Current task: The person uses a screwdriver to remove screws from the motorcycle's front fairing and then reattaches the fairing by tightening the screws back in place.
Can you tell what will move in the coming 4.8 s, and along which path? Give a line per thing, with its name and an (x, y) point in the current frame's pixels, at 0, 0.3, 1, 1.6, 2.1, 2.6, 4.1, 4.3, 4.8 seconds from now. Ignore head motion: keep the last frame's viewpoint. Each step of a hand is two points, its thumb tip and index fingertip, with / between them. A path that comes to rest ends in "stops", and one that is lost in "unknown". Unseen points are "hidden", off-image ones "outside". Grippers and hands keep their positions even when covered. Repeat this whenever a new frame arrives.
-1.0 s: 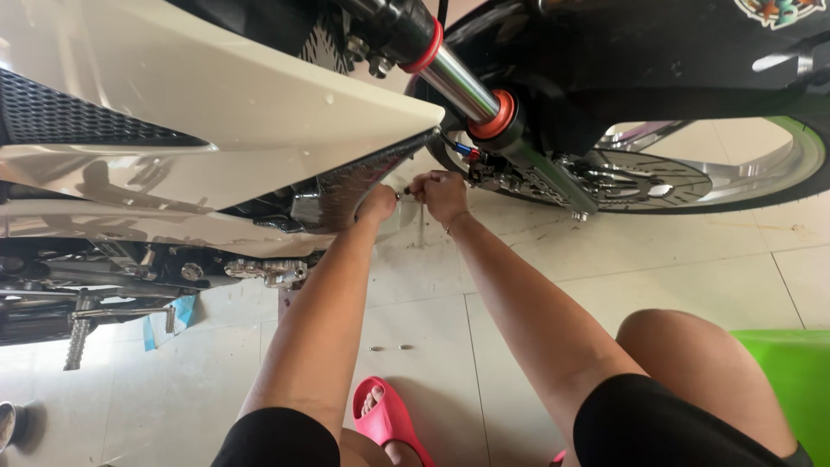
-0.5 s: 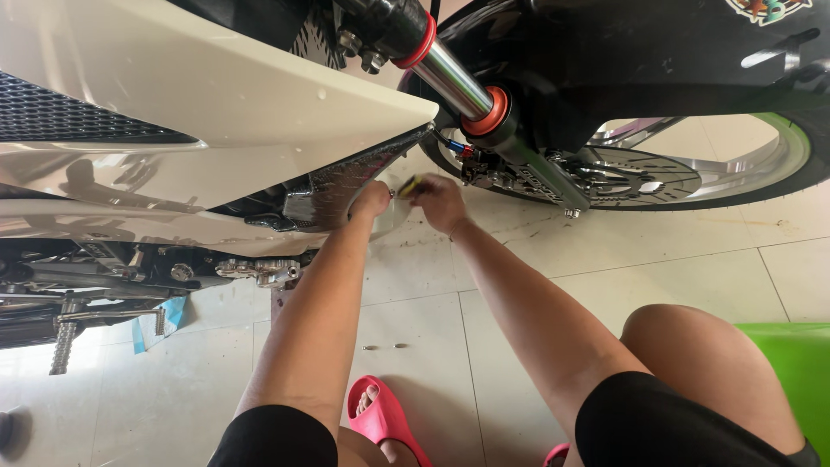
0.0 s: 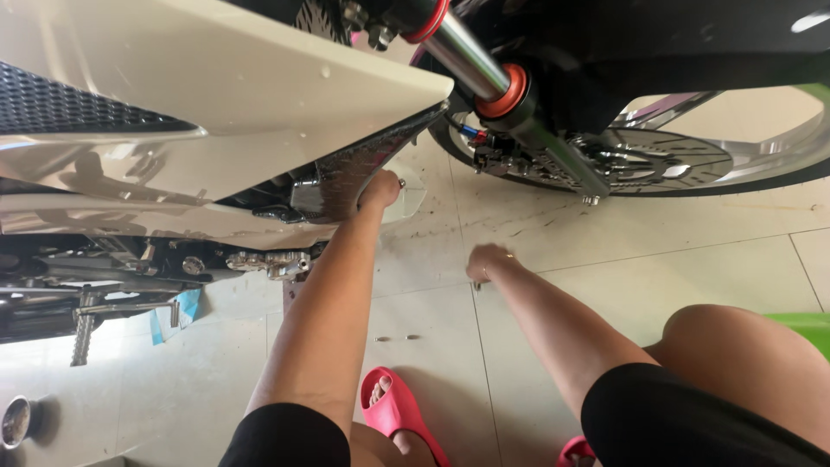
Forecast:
left hand: (391, 183)/(388, 185) (390, 184)/(387, 184) (385, 178)/(375, 160) (383, 175)/(377, 162) (383, 178)/(378, 165) (382, 177)/(377, 156) (385, 180)/(386, 175) (385, 183)/(386, 180) (385, 187)/(386, 186)
right hand: (470, 261)/(476, 255) (408, 172)/(413, 196) (399, 177)/(405, 183) (399, 178)/(404, 188) (402, 178)/(401, 186) (401, 172)/(408, 192) (395, 171)/(405, 189) (398, 176)/(407, 181) (397, 176)/(411, 182)

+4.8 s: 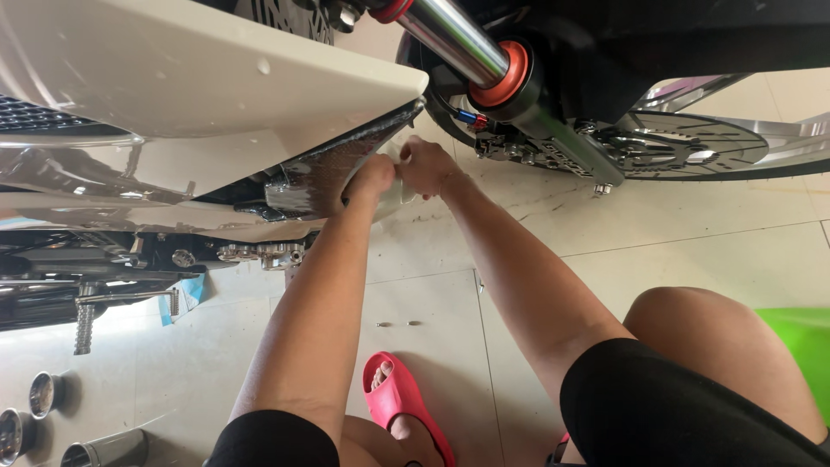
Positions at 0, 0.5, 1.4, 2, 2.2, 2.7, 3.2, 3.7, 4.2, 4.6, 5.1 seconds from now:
left hand: (386, 171)/(387, 170) (381, 163)/(380, 159) (385, 174)/(380, 173) (394, 168)/(384, 167) (392, 170)/(386, 171) (381, 168)/(376, 153) (382, 164)/(374, 163) (434, 261)/(429, 261) (390, 352)/(392, 348) (398, 363)/(398, 358) (377, 337)/(369, 320)
right hand: (395, 163)/(410, 168) (402, 167)/(399, 163) (397, 168)/(405, 166) (397, 159)/(406, 178) (399, 160)/(411, 179) (428, 175)/(427, 190) (468, 228)/(470, 242) (471, 253)/(473, 253) (445, 316)/(442, 315) (451, 318)/(447, 316) (440, 366)/(436, 357)

